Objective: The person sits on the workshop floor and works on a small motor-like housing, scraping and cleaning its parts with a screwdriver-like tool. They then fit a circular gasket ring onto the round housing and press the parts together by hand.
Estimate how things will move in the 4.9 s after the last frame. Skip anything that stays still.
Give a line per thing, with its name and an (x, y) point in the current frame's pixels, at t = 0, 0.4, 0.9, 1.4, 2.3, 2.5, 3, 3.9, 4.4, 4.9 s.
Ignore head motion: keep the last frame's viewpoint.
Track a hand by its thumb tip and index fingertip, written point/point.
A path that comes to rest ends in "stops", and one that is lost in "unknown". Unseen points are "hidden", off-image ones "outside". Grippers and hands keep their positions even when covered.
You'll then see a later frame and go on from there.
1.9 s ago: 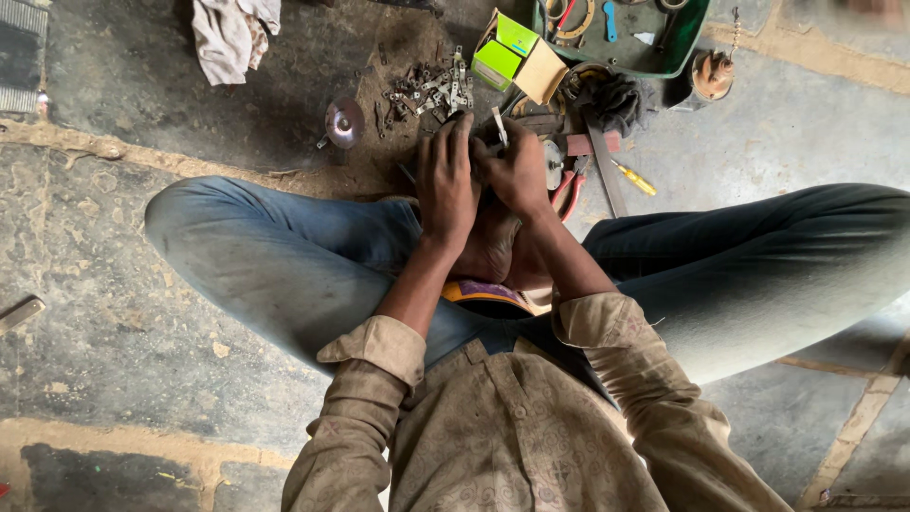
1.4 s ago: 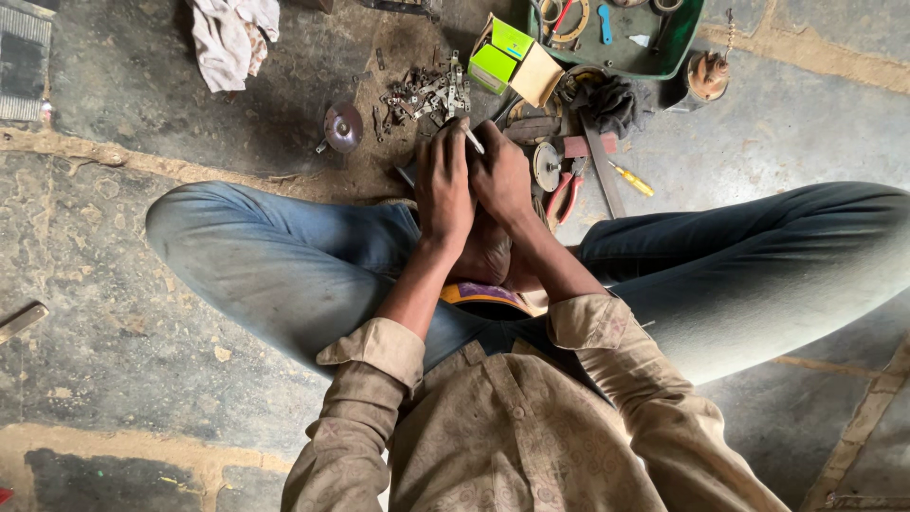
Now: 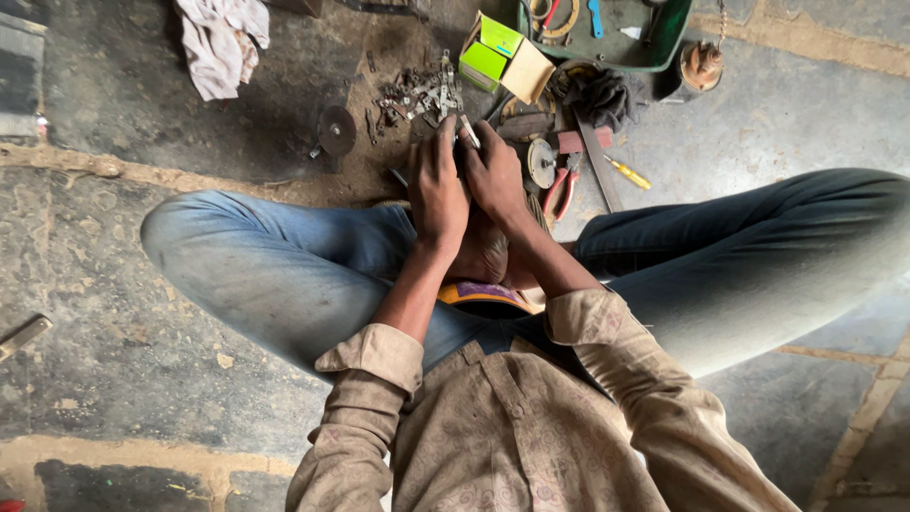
black round horn housing with chrome rim: (462, 151) (465, 149) (456, 150) (451, 146) (442, 120) (440, 124) (397, 141) (400, 147) stops
green-handled screwdriver with yellow-sleeved shaft: (489, 165) (499, 158) (500, 162) (504, 158) (506, 140) (509, 143) (490, 165) (481, 170) (474, 175) (472, 177)
left hand: (451, 155)/(446, 115) (460, 170)/(457, 120) (467, 158)/(444, 111) (460, 159)/(440, 115) (412, 146)/(404, 65) (423, 143)/(412, 68) (346, 85)/(409, 103) (369, 91)/(400, 110) stops
right hand: (465, 144)/(469, 136) (477, 136)/(483, 124) (465, 137)/(477, 129) (462, 139)/(471, 127) (476, 109)/(483, 100) (476, 110)/(484, 105) (453, 163)/(451, 136) (455, 181)/(444, 148) stops

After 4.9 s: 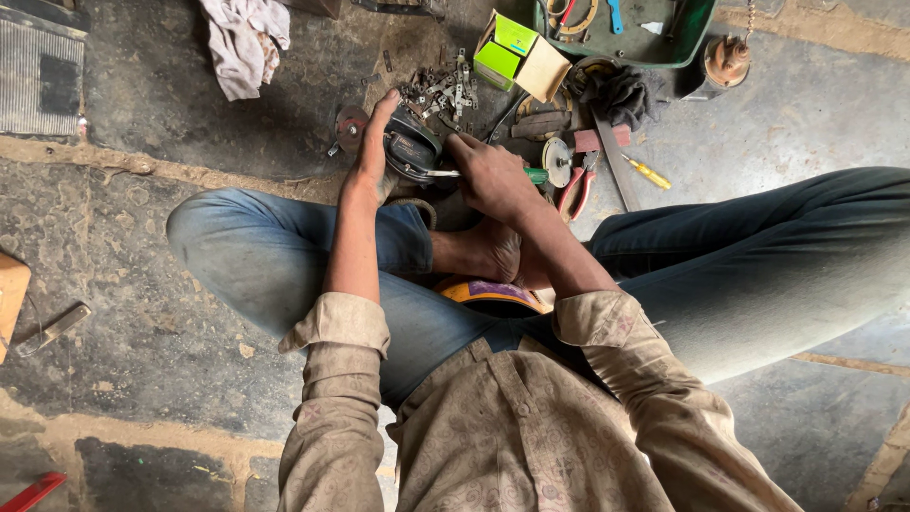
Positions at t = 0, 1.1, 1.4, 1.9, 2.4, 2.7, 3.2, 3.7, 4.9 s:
black round horn housing with chrome rim: (411, 148) (410, 146) (402, 159) (378, 171) (355, 183) stops
black round horn housing with centre hole: (452, 209) (452, 209) (452, 209) (452, 209) (457, 178) (459, 164) (480, 150) (474, 154) (472, 154)
green-handled screwdriver with yellow-sleeved shaft: (486, 175) (490, 172) (507, 159) (517, 147) (531, 143) (531, 141) (514, 156) (523, 153) (516, 152)
left hand: (389, 94)/(411, 110) (389, 92)/(406, 104) (409, 119)/(385, 118) (372, 131)/(335, 111) (449, 180)/(398, 125) (446, 167)/(416, 134) (464, 151)/(438, 121) (473, 154)/(446, 114) (467, 155)/(438, 115)
right hand: (465, 179)/(454, 150) (467, 179)/(457, 136) (482, 159)/(479, 120) (482, 136)/(487, 117) (488, 121)/(493, 111) (486, 125)/(492, 113) (468, 143)/(477, 122) (476, 138)/(480, 117) (463, 141)/(473, 113)

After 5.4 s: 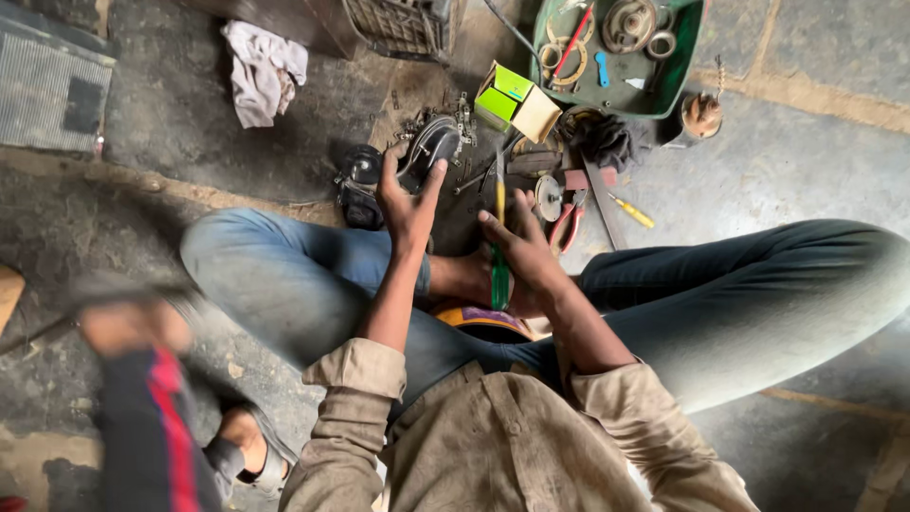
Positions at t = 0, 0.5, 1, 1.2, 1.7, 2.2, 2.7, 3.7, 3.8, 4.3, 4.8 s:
black round horn housing with centre hole: (431, 151) (387, 141) (394, 124) (395, 118) (388, 116) hidden hidden hidden hidden (460, 143) (459, 150)
green-handled screwdriver with yellow-sleeved shaft: (500, 228) (457, 206) (458, 203) (458, 203) (460, 196) (460, 198) (474, 198) (500, 211) (499, 210) (508, 213) (510, 213)
left hand: (441, 163)/(414, 147) (425, 152)/(399, 139) (422, 151)/(393, 137) (422, 150)/(393, 136) (421, 150)/(392, 138) (421, 150)/(391, 137) (426, 152)/(396, 139) (458, 166)/(435, 148) (459, 166)/(435, 149) (467, 168)/(443, 152) (468, 170)/(445, 152)
right hand: (483, 223)/(499, 205) (479, 247)/(483, 222) (480, 247)/(486, 219) (479, 246)/(487, 218) (487, 234)/(501, 219) (487, 240)/(518, 194) (490, 227)/(515, 198) (490, 210)/(511, 209) stops

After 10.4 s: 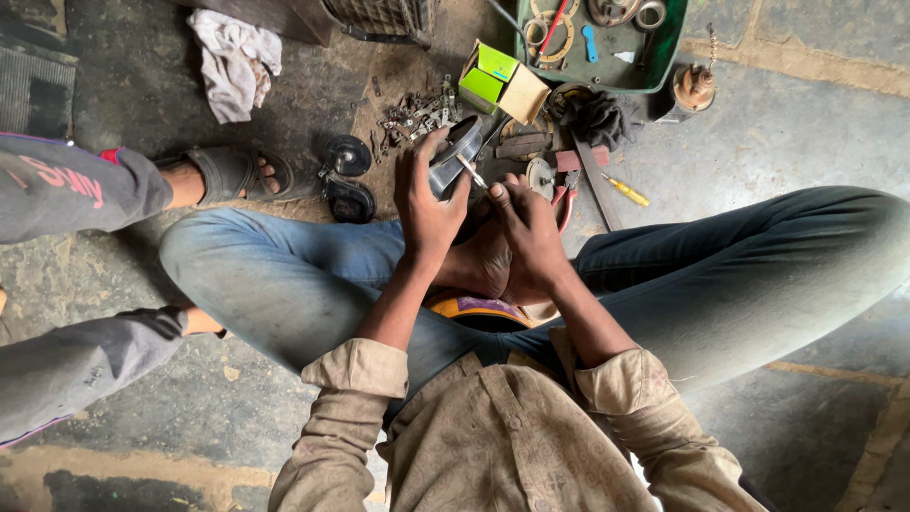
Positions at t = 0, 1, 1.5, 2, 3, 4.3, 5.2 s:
black round horn housing with centre hole: (454, 155) (428, 149) (430, 250) (487, 353) (460, 281) (461, 279) (412, 209)
green-handled screwdriver with yellow-sleeved shaft: (508, 209) (575, 165) (580, 164) (585, 180) stops
tan gasket ring: hidden hidden hidden hidden (524, 146) (513, 152) (495, 158)
tan gasket ring: hidden hidden hidden hidden (521, 150) (513, 155) (493, 166)
left hand: (469, 169)/(441, 132) (430, 149)/(408, 136) (416, 205)/(434, 199) (474, 327)/(512, 300) (437, 252)/(458, 226) (441, 250)/(456, 223) (382, 190)/(409, 172)
right hand: (481, 199)/(494, 202) (567, 124)/(568, 135) (569, 90)/(580, 95) (528, 125)/(537, 109) (581, 113)/(592, 100) (519, 121)/(541, 113) (534, 153)/(522, 137)

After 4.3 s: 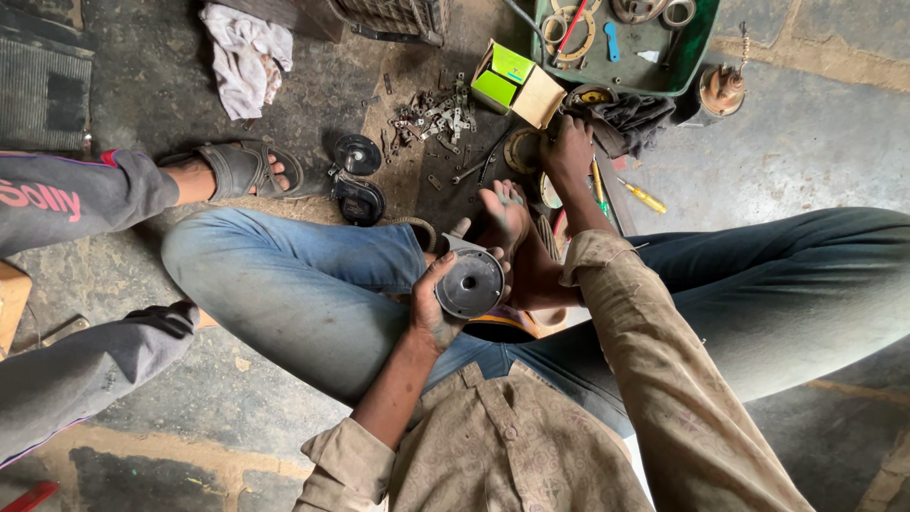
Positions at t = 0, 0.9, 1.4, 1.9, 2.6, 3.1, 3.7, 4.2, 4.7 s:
black round horn housing with centre hole: (468, 282) (421, 210) (441, 219) (458, 233) (458, 236) (455, 238) (455, 238) (461, 243) (482, 253)
tan gasket ring: (528, 151) (506, 162) (661, 291) (765, 296) (782, 323) (818, 326) outside (743, 339) (622, 248)
tan gasket ring: (528, 154) (504, 170) (657, 297) hidden hidden (795, 317) (874, 287) (740, 320) (754, 329)
left hand: (449, 253)/(465, 224) (391, 190)/(419, 171) (412, 199)/(438, 172) (433, 210)/(459, 188) (436, 212)/(460, 191) (437, 210)/(464, 193) (437, 211)/(462, 193) (445, 218)/(473, 203) (460, 221)/(490, 211)
right hand: (535, 118)/(558, 110) (548, 157)/(536, 140) (714, 287)/(702, 253) (745, 282)/(814, 257) (784, 305)/(838, 271) (840, 333)/(870, 321) (880, 350)/(893, 352) (712, 351)/(720, 341) (634, 291)/(632, 271)

